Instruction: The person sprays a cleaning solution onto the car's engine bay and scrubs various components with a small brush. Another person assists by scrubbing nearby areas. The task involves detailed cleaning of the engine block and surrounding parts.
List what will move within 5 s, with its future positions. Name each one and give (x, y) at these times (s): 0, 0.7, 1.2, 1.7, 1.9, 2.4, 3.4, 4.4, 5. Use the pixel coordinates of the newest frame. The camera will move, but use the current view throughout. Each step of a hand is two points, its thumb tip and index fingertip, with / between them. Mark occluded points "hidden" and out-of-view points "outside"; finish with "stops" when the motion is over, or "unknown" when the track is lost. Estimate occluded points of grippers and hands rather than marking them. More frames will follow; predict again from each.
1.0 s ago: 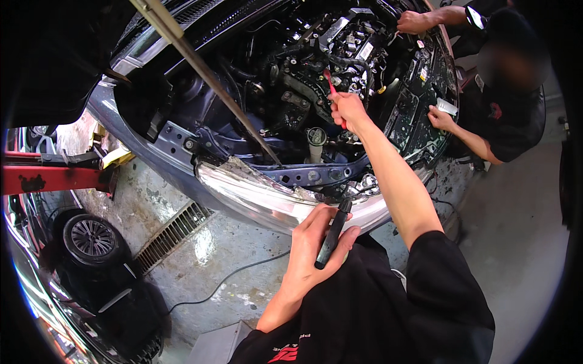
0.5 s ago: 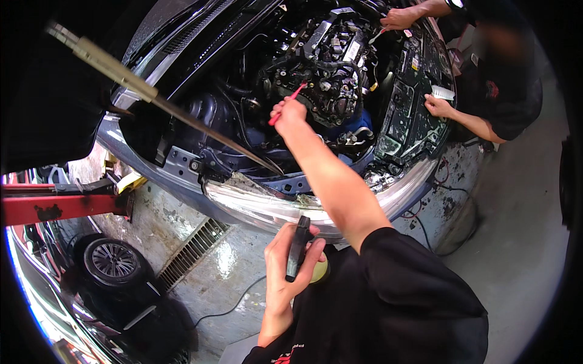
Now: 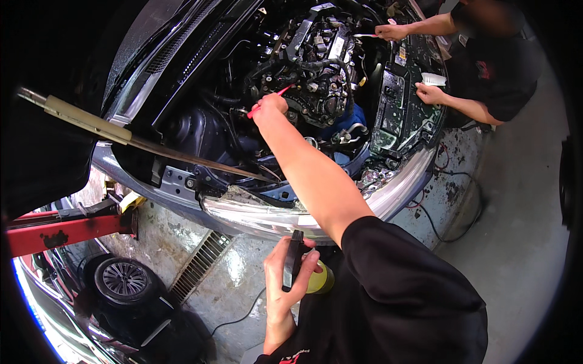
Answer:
red toothbrush: (270, 101) (313, 99) (304, 96) (326, 79) (342, 81) (330, 77) hidden (315, 74) (319, 77)
green spray bottle with black trigger: (308, 270) (312, 264) (308, 264) (323, 192) (326, 148) (320, 150) (247, 271) (254, 264) (267, 262)
left hand: (315, 255)/(310, 248) (323, 243)/(320, 237) (319, 242)/(315, 237) (326, 142)/(323, 142) (312, 95)/(301, 95) (307, 88)/(305, 97) (261, 265)/(261, 252) (272, 268)/(270, 251) (286, 265)/(286, 252)
right hand: (272, 96)/(267, 93) (308, 94)/(307, 92) (305, 102)/(306, 95) (323, 81)/(317, 78) (359, 91)/(351, 77) (343, 81)/(337, 76) (300, 74)/(302, 74) (315, 81)/(318, 79) (319, 79)/(320, 78)

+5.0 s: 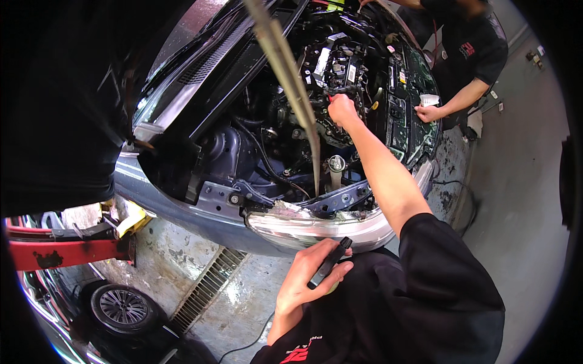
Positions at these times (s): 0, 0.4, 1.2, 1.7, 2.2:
red toothbrush: (332, 101) (326, 101) (319, 97) (320, 122) (301, 106)
green spray bottle with black trigger: (330, 266) (335, 265) (336, 269) (341, 268) (343, 275)
left hand: (348, 264)/(346, 252) (349, 261)/(350, 249) (354, 264)/(349, 251) (359, 268)/(356, 254) (359, 274)/(357, 262)
right hand: (333, 104)/(333, 102) (326, 108)/(326, 107) (323, 97)/(323, 95) (320, 128)/(318, 117) (303, 115)/(300, 107)

